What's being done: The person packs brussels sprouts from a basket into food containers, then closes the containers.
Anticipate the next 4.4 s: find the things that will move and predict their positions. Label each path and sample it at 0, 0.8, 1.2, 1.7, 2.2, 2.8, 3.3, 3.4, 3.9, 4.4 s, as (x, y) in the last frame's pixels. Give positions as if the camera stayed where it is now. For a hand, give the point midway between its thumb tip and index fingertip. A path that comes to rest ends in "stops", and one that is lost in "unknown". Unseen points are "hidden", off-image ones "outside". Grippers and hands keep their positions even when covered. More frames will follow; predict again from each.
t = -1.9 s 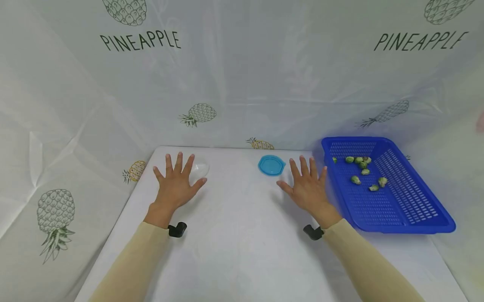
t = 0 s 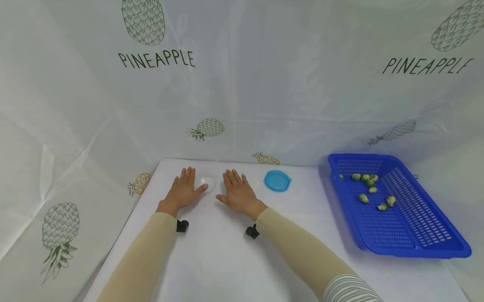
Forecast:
clear round plastic container: (206, 182) (240, 199) (258, 207) (260, 208) (261, 209) (270, 217) (269, 214) stops
left hand: (199, 177) (235, 192) (257, 202) (252, 203) (255, 204) (263, 211) (264, 209) (262, 209) (258, 207) (254, 203)
right hand: (220, 186) (247, 196) (265, 208) (270, 216) (273, 216) (280, 222) unknown

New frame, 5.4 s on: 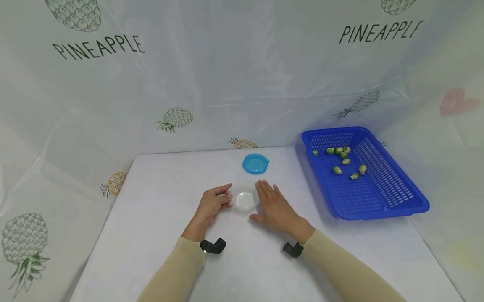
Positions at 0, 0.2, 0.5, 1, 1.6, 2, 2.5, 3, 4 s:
right hand: (255, 202) (256, 199) (266, 188) (292, 168) (344, 144) (347, 150) (345, 158) (340, 165) (337, 162)

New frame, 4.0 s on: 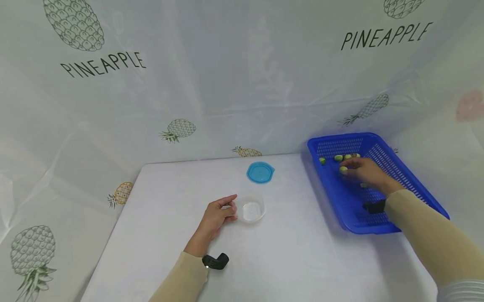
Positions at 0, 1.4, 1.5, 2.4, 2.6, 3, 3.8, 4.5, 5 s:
green brussels sprout: (343, 169) (342, 164) (342, 163) (318, 169) (312, 171) (297, 173) (269, 188) (256, 197) (251, 199)
right hand: (346, 169) (345, 163) (345, 162) (322, 168) (315, 171) (301, 174) (270, 190) (256, 199) (251, 203)

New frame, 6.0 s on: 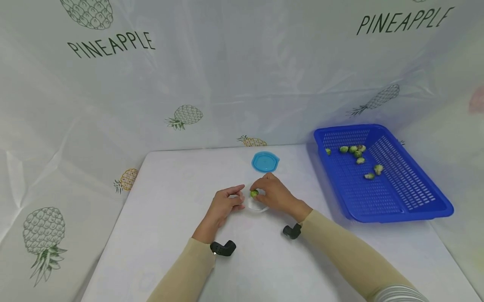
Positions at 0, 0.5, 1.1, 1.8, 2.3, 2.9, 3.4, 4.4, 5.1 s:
right hand: (254, 197) (254, 195) (254, 194) (261, 182) (271, 176) (286, 172) (336, 154) (376, 161) (371, 173)

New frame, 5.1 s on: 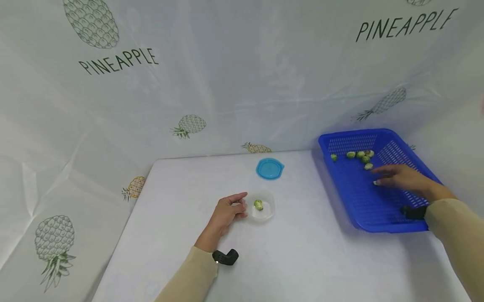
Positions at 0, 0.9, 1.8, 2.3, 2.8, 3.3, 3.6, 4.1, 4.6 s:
green brussels sprout: (377, 183) (374, 183) (369, 179) (361, 173) (358, 166) (357, 161) (353, 160) (348, 160) (339, 162)
right hand: (380, 179) (381, 186) (372, 181) (365, 176) (364, 167) (364, 161) (361, 160) (357, 161) (349, 162)

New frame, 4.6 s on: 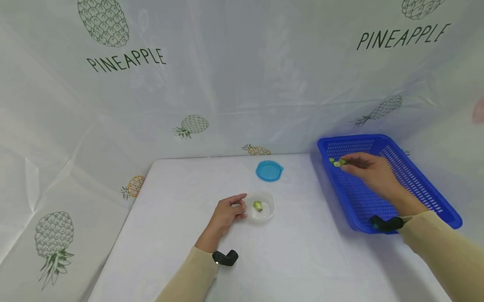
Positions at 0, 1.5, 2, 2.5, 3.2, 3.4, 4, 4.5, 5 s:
green brussels sprout: (340, 163) (294, 179) (276, 189) (269, 194) (267, 198) (267, 199) (268, 208) stops
right hand: (348, 165) (299, 181) (280, 191) (271, 197) (268, 201) (267, 202) (268, 202) (268, 199) (272, 196)

